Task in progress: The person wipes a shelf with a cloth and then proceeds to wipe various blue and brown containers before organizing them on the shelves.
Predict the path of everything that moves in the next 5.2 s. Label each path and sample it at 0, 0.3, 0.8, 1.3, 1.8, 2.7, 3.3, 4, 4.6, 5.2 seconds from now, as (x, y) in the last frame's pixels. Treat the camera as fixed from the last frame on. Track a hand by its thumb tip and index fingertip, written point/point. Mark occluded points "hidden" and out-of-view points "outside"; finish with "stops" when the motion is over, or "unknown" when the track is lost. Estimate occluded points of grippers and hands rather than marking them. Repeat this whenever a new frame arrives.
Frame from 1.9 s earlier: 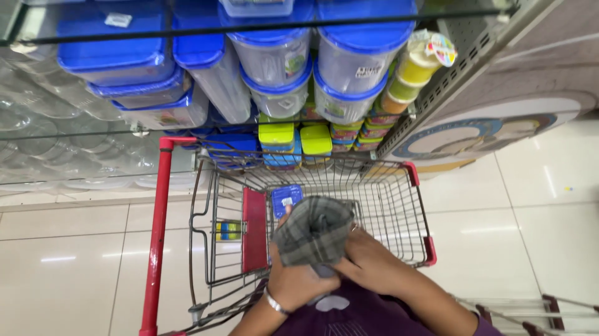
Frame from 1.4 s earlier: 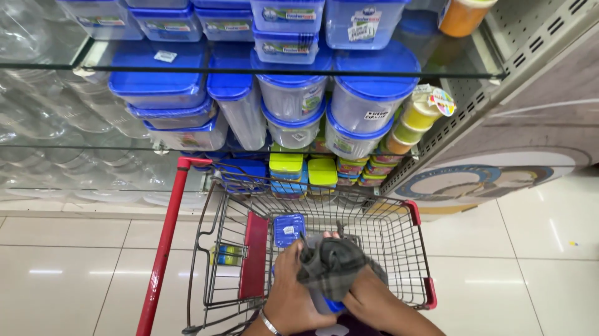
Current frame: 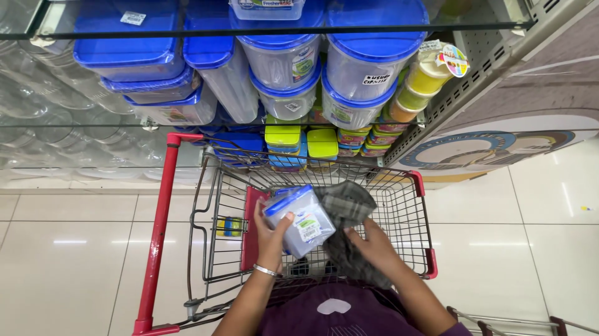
grey plaid cloth: (351, 224) (343, 250) (343, 250) (343, 250) (343, 250) (343, 250) (343, 250) (343, 250) (343, 250) (340, 236)
tall clear container with blue flip lid: (299, 221) (308, 223) (320, 204) (357, 79) outside outside outside outside outside outside
square clear container with blue lid: (284, 194) (284, 194) (284, 194) (284, 194) (284, 194) (284, 194) (284, 194) (284, 194) (284, 194) (290, 204)
left hand: (290, 216)/(258, 201) (295, 216)/(273, 196) (308, 204)/(286, 172) (340, 117)/(295, 42) outside outside outside outside (319, 208)/(318, 192) (280, 219)/(274, 221)
right hand: (347, 228)/(354, 217) (349, 221)/(348, 202) (327, 237)/(353, 171) (354, 140)/(420, 63) outside outside (455, 25)/outside outside (340, 180)/(342, 158) (298, 209)/(304, 200)

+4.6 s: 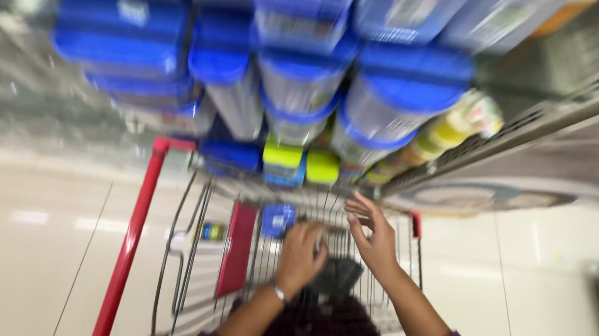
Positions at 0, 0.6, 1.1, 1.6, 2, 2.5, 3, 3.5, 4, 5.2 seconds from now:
grey plaid cloth: (335, 277) (327, 256) (325, 261) (331, 248) (348, 259) (357, 309) (331, 286) (339, 287) (341, 292) (365, 306)
square clear container with blue lid: (278, 220) (279, 215) (285, 225) (316, 237) (318, 260) (323, 319) (310, 268) (316, 283) (311, 327) (332, 328)
left hand: (323, 243)/(324, 226) (268, 231)/(261, 232) (278, 236)/(266, 233) (308, 271)/(301, 239) (324, 295)/(303, 245) outside/(317, 281) (311, 254)/(286, 223) (303, 280)/(312, 238) (309, 292)/(333, 301) outside/(321, 287)
right hand: (351, 217)/(356, 193) (289, 225)/(296, 215) (302, 234)/(308, 229) (316, 269)/(309, 250) (332, 273)/(329, 243) (335, 281)/(313, 271) (346, 259)/(333, 246) (358, 257)/(332, 248) (341, 329)/(321, 297) (386, 282)/(352, 258)

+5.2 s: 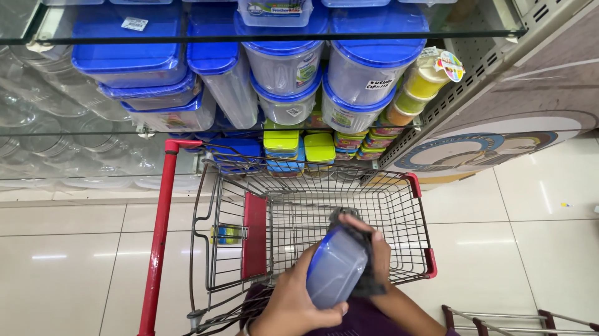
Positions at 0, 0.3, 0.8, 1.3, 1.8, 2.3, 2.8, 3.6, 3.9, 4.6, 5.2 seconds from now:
grey plaid cloth: (360, 247) (299, 248) (334, 266) (325, 223) stops
square clear container with blue lid: (335, 268) (346, 240) (319, 203) (335, 149) outside outside outside outside stops
left hand: (344, 310)/(323, 242) (353, 287)/(365, 251) (325, 244)/(339, 209) (337, 194)/(371, 171) outside outside outside outside outside outside (235, 200)/(241, 190)
right hand: (380, 232)/(349, 219) (352, 238)/(328, 232) (347, 229)/(347, 213) (354, 195)/(374, 162) outside outside outside unknown

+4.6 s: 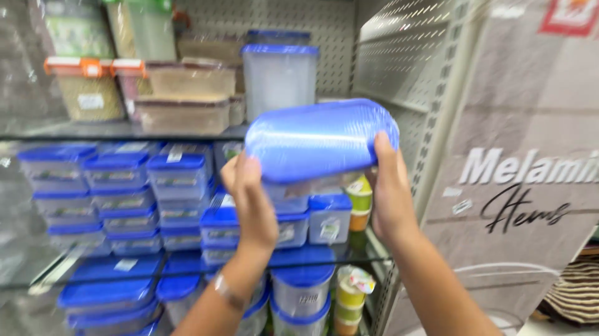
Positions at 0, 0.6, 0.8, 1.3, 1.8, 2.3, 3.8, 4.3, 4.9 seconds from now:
oval container with blue lid and yellow label: (321, 149) outside outside outside outside outside stops
brown container with cream lid: (192, 81) hidden hidden hidden hidden hidden (189, 85) (170, 81) outside
left hand: (250, 171)/(255, 156) outside outside outside outside (212, 334)/(209, 309) (181, 90)/(150, 78) (123, 73)/(122, 82) outside
right hand: (386, 138)/(365, 129) outside outside outside outside (215, 327)/(218, 307) (223, 76)/(240, 74) (234, 80)/(227, 69) outside

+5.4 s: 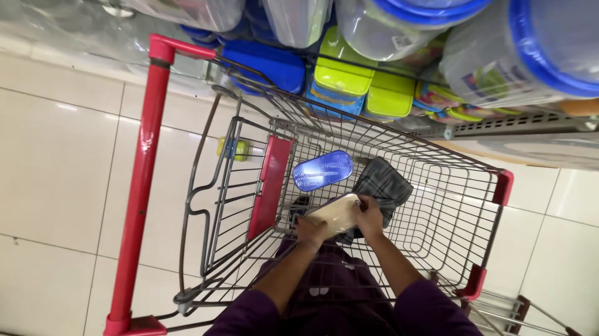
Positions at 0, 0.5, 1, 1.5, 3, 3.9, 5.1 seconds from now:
brown container with cream lid: (334, 216) (318, 194) (317, 191) hidden hidden hidden (320, 191)
brown container with cream lid: hidden hidden hidden hidden hidden (330, 194) (318, 166)
left hand: (324, 222)/(296, 215) (307, 196)/(287, 181) (319, 200)/(307, 189) (438, 83)/(416, 23) unknown
right hand: (354, 203)/(360, 196) (339, 190)/(346, 180) (337, 193)/(344, 181) (487, 92)/(492, 19) unknown

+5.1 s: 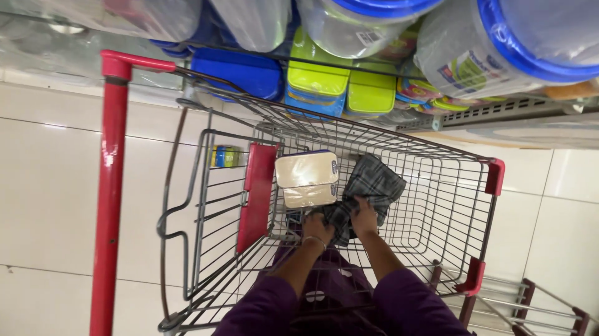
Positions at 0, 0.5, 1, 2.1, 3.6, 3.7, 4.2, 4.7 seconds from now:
grey plaid cloth: (365, 194) (359, 195) (382, 190) hidden hidden hidden hidden hidden
left hand: (331, 225)/(321, 213) (340, 226)/(334, 219) (420, 246)/(409, 218) unknown
right hand: (353, 210)/(356, 196) (358, 224)/(351, 203) (398, 200)/(397, 190) unknown

